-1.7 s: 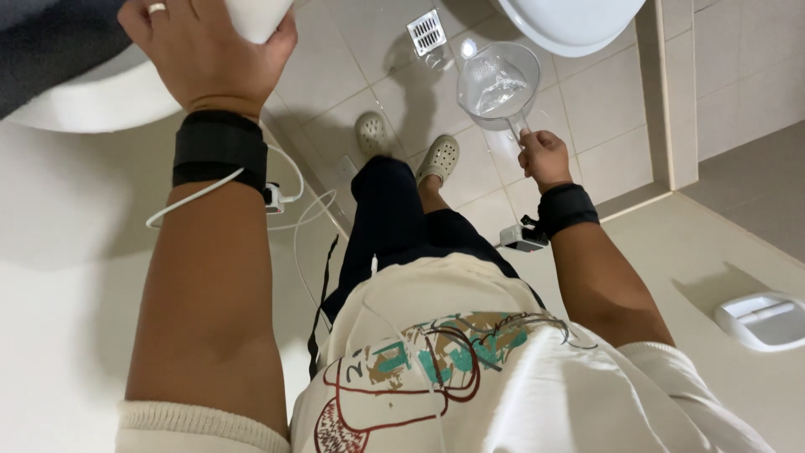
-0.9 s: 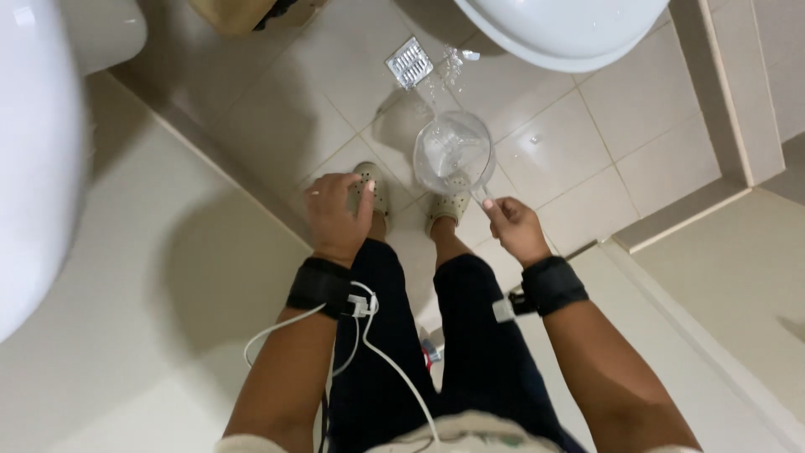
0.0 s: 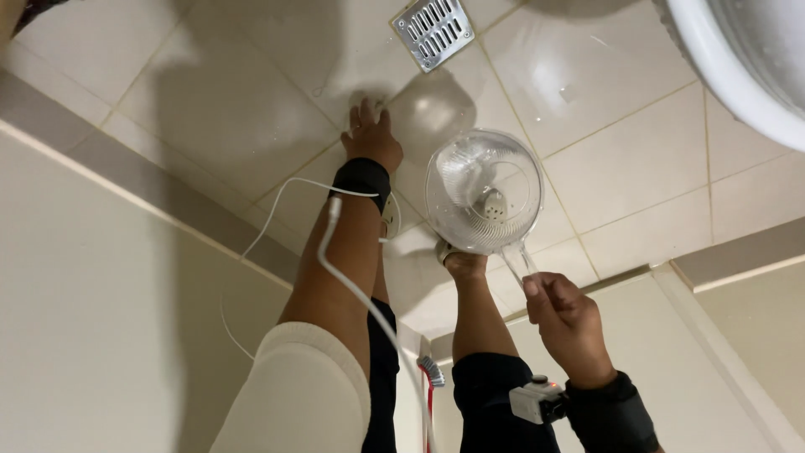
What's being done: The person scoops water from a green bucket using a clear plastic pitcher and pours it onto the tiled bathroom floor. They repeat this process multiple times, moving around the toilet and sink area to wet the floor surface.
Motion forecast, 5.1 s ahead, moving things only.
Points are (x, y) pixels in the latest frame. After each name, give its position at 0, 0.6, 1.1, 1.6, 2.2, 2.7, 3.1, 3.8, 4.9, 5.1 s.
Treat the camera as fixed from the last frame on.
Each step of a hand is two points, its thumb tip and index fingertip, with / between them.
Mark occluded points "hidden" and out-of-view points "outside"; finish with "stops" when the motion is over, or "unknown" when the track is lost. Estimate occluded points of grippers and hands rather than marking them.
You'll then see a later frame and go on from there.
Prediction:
clear plastic pitcher with handle: (484, 193) (475, 191) (470, 194) (472, 206) (462, 218) (462, 227) (468, 229) (464, 230) (457, 231) (456, 232)
left hand: (387, 141)/(383, 107) (390, 147)/(379, 114) (358, 147)/(344, 95) (273, 108)/outside (146, 38)/outside (134, 75)/outside (147, 89)/outside (158, 58)/outside (171, 70)/outside (173, 98)/outside
right hand: (531, 284)/(524, 284) (522, 287)/(517, 287) (515, 293)/(507, 294) (523, 323)/(517, 318) (518, 338)/(512, 331) (515, 338)/(511, 332) (517, 340)/(512, 337) (516, 343)/(512, 337) (508, 342)/(503, 334) (510, 343)/(504, 335)

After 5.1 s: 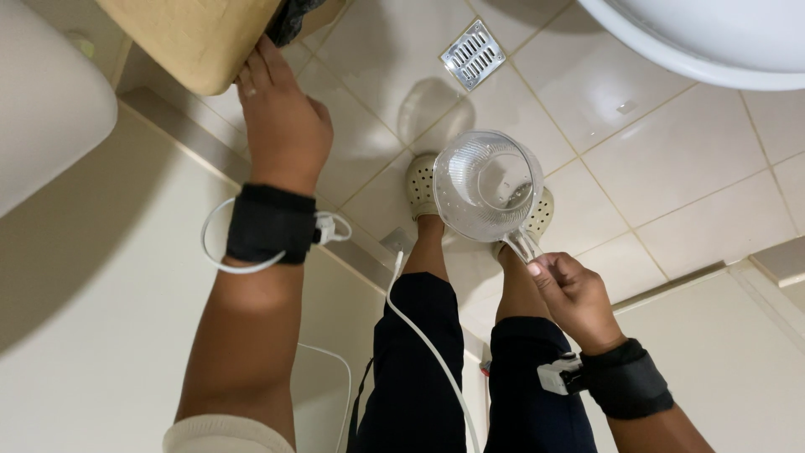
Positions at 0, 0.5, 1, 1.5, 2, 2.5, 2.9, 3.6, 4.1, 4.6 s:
clear plastic pitcher with handle: (487, 186) (502, 187) (552, 212) (601, 200) (552, 182) (599, 234) (619, 268) (550, 205) (526, 185) outside
left hand: (308, 100)/(257, 36) (402, 162)/(406, 141) (486, 195)/(479, 193) (571, 257)/(564, 245) (577, 298)/(582, 253) (522, 321)/(531, 300) (519, 330)/(536, 308) (529, 306)/(533, 280) (550, 289)/(549, 255) (772, 342)/(780, 285)
right hand: (533, 268)/(531, 268) (533, 281)/(539, 274) (574, 328)/(580, 310) (644, 297)/(620, 283) (589, 305)/(570, 276) (617, 231)/(599, 216) (616, 233)/(589, 215) (557, 263)/(550, 245) (542, 313)/(537, 268) (735, 337)/(734, 302)

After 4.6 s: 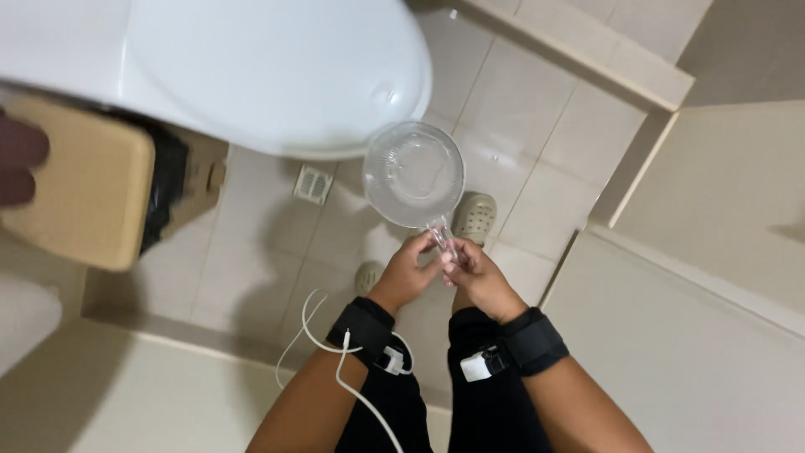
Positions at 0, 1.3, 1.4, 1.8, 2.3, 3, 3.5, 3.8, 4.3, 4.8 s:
clear plastic pitcher with handle: (414, 175) outside outside outside outside (494, 74) (367, 220) (325, 212) (309, 191) (296, 209)
small white scrap: hidden hidden hidden hidden hidden (485, 171) (425, 283) (409, 296) (402, 297) (401, 301)
left hand: (447, 257)/(441, 226) outside outside outside outside (495, 170)/(482, 173) (424, 280)/(417, 279) (408, 292)/(402, 290) (401, 294)/(396, 291) (400, 298)/(396, 295)
right hand: (444, 265)/(440, 247) outside outside outside outside (586, 24)/(603, 36) (419, 193)/(441, 203) (375, 197)/(392, 212) (339, 184)/(361, 193) (333, 203)/(355, 204)

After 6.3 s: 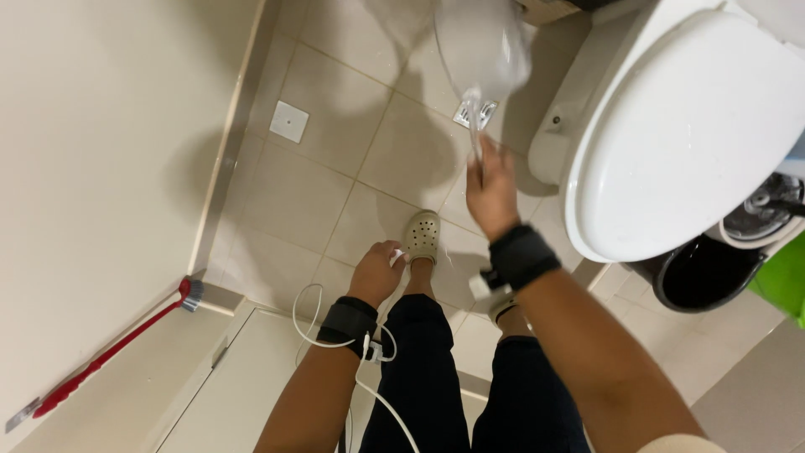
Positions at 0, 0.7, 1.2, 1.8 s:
clear plastic pitcher with handle: (482, 48) (627, 252) outside outside
small white scrap: (396, 255) (533, 317) (622, 357) (641, 357)
left hand: (406, 256)/(398, 245) (537, 310)/(527, 295) (633, 364)/(624, 347) (650, 364)/(640, 348)
right hand: (472, 161)/(482, 135) (617, 343)/(622, 320) (765, 389)/(775, 385) (760, 350)/(777, 346)

